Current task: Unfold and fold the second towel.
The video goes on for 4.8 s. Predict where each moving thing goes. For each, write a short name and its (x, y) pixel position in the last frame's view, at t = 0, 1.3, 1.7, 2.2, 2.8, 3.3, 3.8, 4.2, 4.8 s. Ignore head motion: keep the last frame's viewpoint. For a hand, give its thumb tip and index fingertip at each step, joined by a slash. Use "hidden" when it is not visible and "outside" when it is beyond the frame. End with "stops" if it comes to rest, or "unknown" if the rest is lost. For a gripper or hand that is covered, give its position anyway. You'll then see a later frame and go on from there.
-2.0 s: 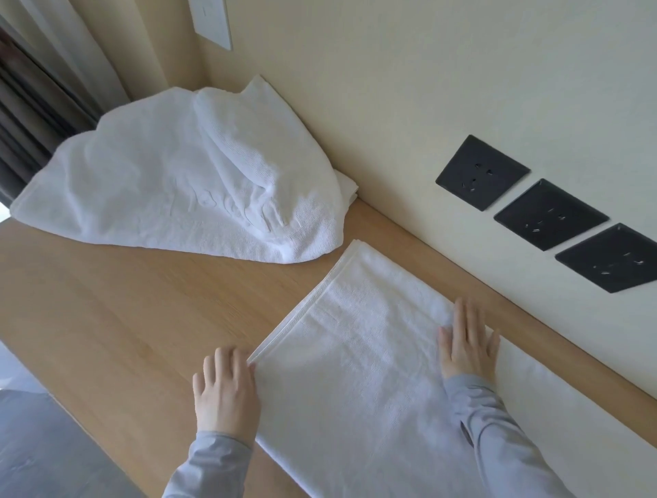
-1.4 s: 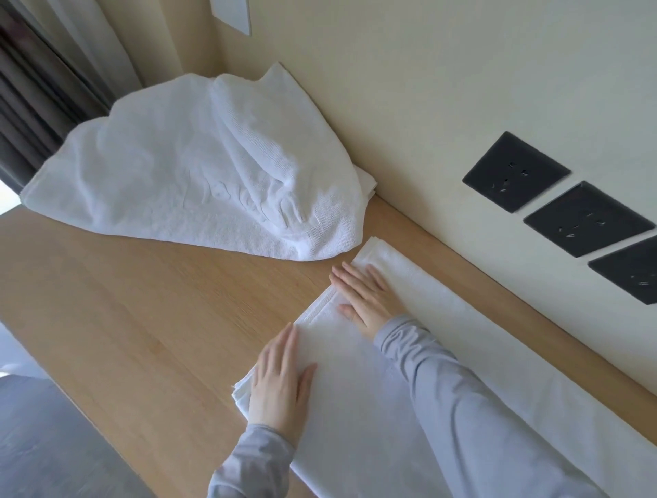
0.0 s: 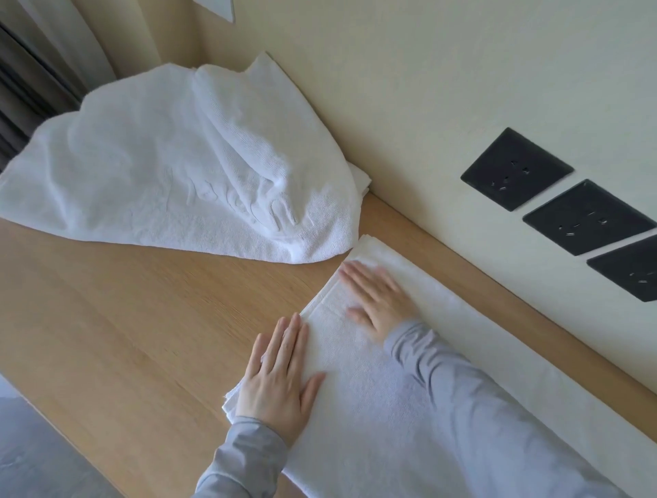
white towel with embossed lettering: (436, 395) (468, 452) (468, 452) (468, 452) (468, 452) (468, 452) (468, 452) (468, 452) (460, 446)
left hand: (319, 367)/(297, 332) (318, 367)/(298, 322) (332, 380)/(323, 337) (415, 447)/(388, 391) (526, 484)/(472, 418) (508, 473)/(473, 415) (507, 473)/(472, 415) (506, 475)/(473, 414) (517, 486)/(480, 422)
right hand: (349, 304)/(344, 270) (391, 439)/(398, 395) (477, 463)/(494, 434) outside outside/(492, 455) (583, 420)/(602, 395) (633, 431)/(656, 417) outside/(547, 488) outside

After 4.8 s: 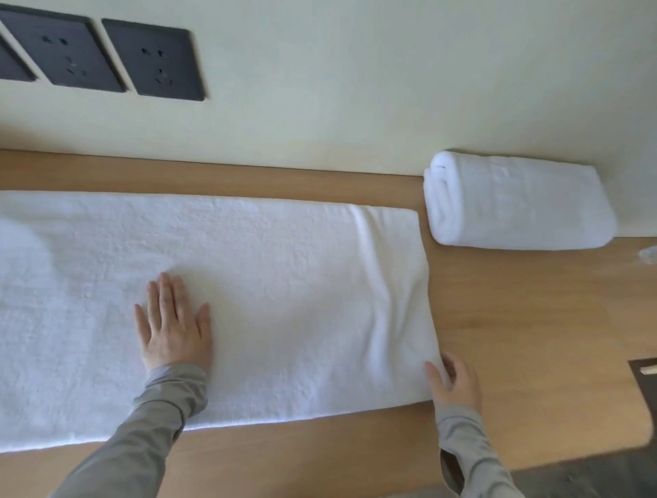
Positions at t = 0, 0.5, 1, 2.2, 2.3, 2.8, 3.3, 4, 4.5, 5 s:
white towel with embossed lettering: (205, 308) (231, 306) (237, 311) (231, 313) (230, 313) (237, 315) (236, 313) (246, 311) stops
left hand: (207, 304)/(173, 281) (341, 333)/(319, 304) (398, 358)/(390, 336) (304, 303)/(308, 317) (307, 302)/(313, 316) (436, 398)/(429, 357) (321, 312)/(288, 279) (309, 315)/(286, 283) stops
right hand: (425, 365)/(437, 357) (428, 373)/(438, 377) (377, 309)/(387, 304) (431, 376)/(443, 385) (427, 376)/(439, 383) (443, 394)/(451, 395) (438, 382)/(444, 382) (406, 264)/(413, 240) (378, 233)/(381, 209) (366, 367)/(364, 335)

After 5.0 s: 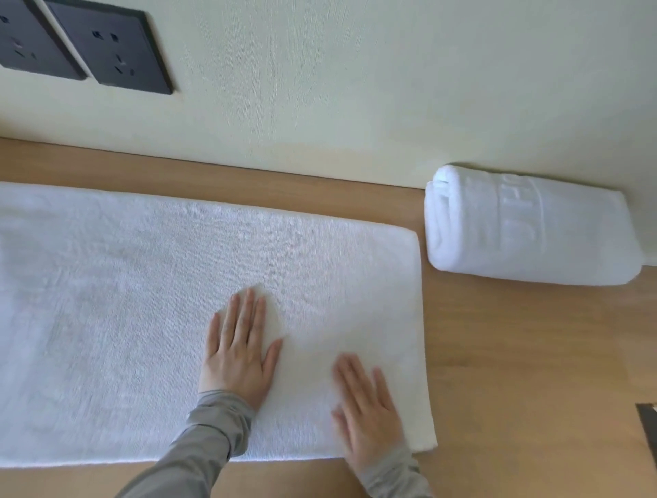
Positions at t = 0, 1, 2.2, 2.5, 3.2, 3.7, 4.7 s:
white towel with embossed lettering: (205, 329) (201, 331) (165, 363) (107, 380) outside (18, 311) (3, 308)
left hand: (276, 336)/(256, 300) (264, 416)/(204, 465) (303, 464)/(300, 463) outside outside outside outside
right hand: (333, 404)/(337, 364) (384, 246)/(382, 221) (344, 173)/(347, 168) (199, 178)/(185, 148) outside outside outside

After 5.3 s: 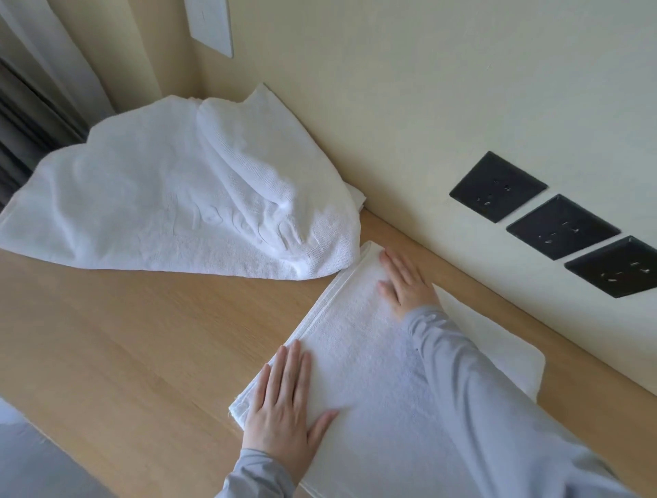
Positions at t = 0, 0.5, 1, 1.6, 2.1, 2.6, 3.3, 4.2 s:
white towel with embossed lettering: (395, 385) (392, 397) (392, 397) (392, 397) (394, 401) (440, 420) (509, 496) outside
left hand: (333, 400)/(298, 357) (331, 400)/(297, 360) (380, 435)/(323, 381) outside/(402, 453) (319, 446)/(289, 476) (350, 422)/(332, 439) (510, 484)/(476, 439) outside/(427, 494)
right hand: (381, 281)/(381, 253) (366, 417)/(356, 373) (432, 382)/(423, 342) (498, 353)/(496, 322) (442, 303)/(450, 285) (502, 343)/(521, 315) outside/(501, 459) outside

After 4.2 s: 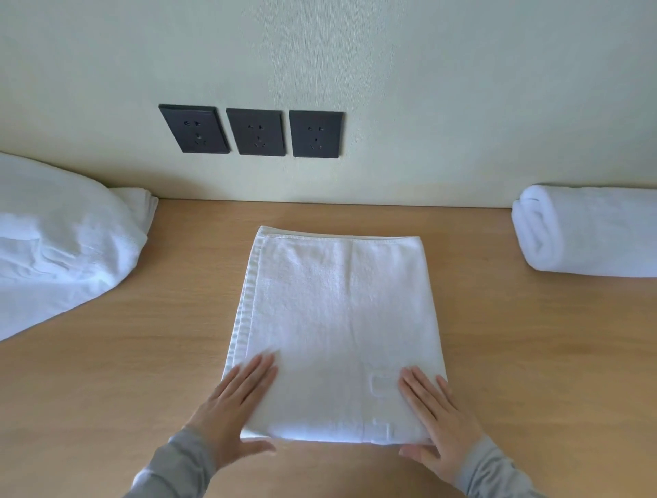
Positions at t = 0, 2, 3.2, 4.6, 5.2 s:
white towel with embossed lettering: (339, 334) (338, 282) (337, 277) stops
left hand: (277, 451)/(272, 371) (260, 219)/(245, 239) (296, 258)/(281, 229) (281, 305)/(265, 329) (288, 268)/(289, 286)
right hand: (397, 446)/(405, 382) (409, 219)/(416, 241) (375, 258)/(386, 229) (412, 323)/(431, 332) (395, 272)/(387, 283)

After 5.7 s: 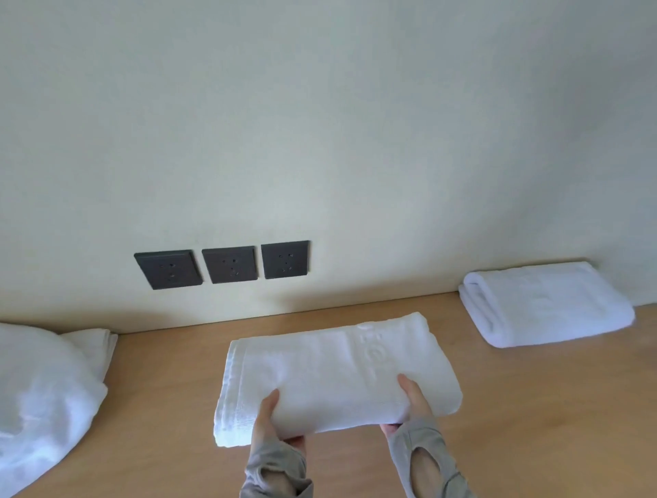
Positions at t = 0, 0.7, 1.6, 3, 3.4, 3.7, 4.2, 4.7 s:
white towel with embossed lettering: (337, 378) (626, 361) (642, 262) (559, 283) (547, 289) (573, 282) (561, 286) (561, 286)
left hand: (284, 387)/(281, 392) (598, 366)/(575, 370) (636, 266)/(619, 277) (546, 256)/(521, 272) (517, 267)/(488, 285) (553, 261)/(519, 247) (575, 283)/(553, 262) (562, 275)/(534, 253)
right hand: (399, 372)/(395, 376) outside outside (614, 259)/(608, 264) (610, 264)/(605, 272) (630, 259)/(626, 249) (601, 277)/(591, 258) (608, 256)/(592, 237)

